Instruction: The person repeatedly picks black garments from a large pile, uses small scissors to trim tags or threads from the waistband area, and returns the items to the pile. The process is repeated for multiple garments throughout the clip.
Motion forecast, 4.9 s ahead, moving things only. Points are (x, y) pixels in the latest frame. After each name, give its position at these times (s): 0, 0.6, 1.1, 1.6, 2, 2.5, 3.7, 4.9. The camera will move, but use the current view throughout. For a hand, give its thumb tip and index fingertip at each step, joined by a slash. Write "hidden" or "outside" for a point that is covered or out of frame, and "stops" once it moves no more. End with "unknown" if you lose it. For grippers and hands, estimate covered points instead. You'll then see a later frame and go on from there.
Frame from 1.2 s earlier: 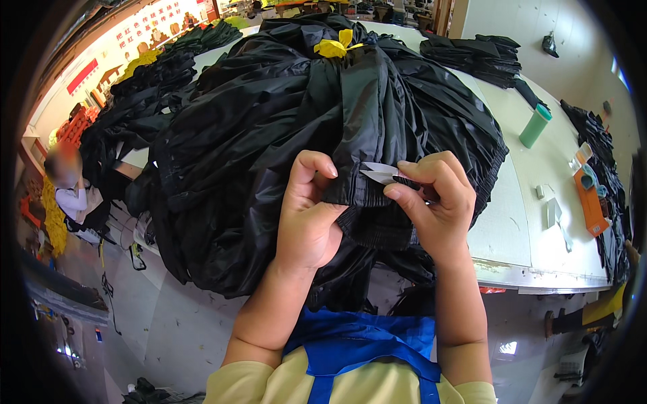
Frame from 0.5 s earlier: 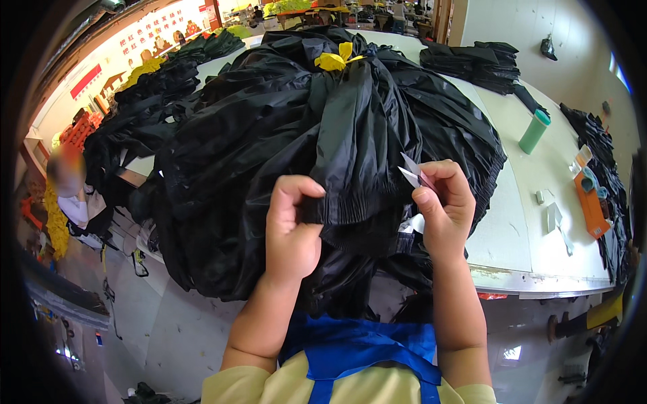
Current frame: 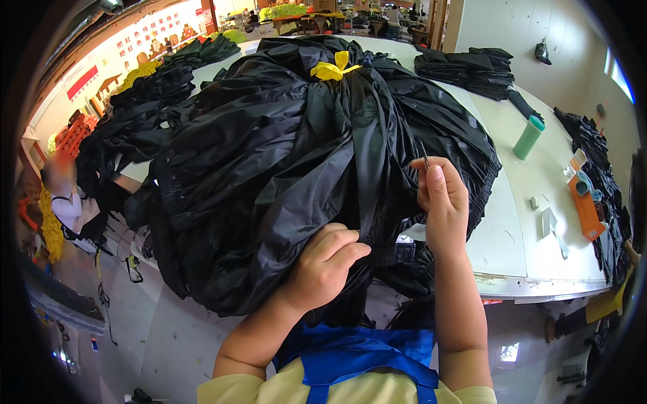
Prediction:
small thread snips: (426, 167) (384, 109) (408, 120) (401, 134) (396, 129) (395, 125) (472, 237) (490, 210)
black pants with elastic waistband: (339, 182) (334, 192) (339, 191) (338, 192) (338, 192) hidden (311, 163) (311, 163)
black pants with white logo label: hidden hidden hidden hidden hidden hidden (430, 249) (426, 216)
left hand: (350, 253)/(363, 249) (368, 266)/(375, 257) stops
right hand: (431, 165)/(415, 168) (377, 117)/(382, 107) (411, 122)/(417, 123) (400, 138)/(414, 137) (397, 134)/(411, 137) (392, 131)/(405, 132) (462, 236)/(455, 231) (460, 223)/(453, 188)

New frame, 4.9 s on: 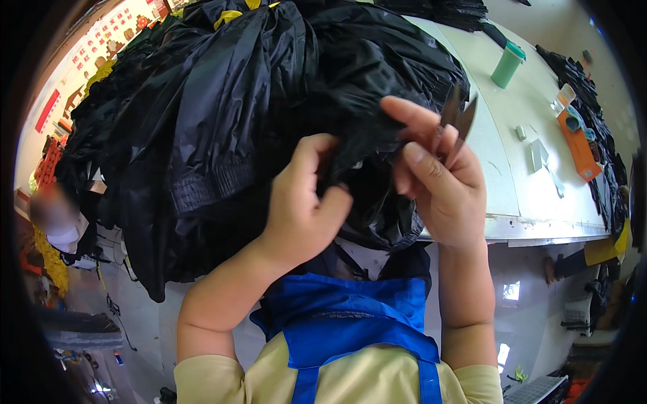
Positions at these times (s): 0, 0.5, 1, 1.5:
small thread snips: (453, 129) (398, 198) (355, 153) (356, 197)
black pants with white logo label: (364, 146) (355, 154) (329, 169) (329, 157)
left hand: (340, 184)/(336, 145) (303, 176)/(314, 167) (291, 215)/(301, 187) (285, 198)/(306, 193)
right hand: (409, 149)/(393, 105) (375, 217)/(398, 162) (357, 167)/(356, 149) (345, 215)/(363, 178)

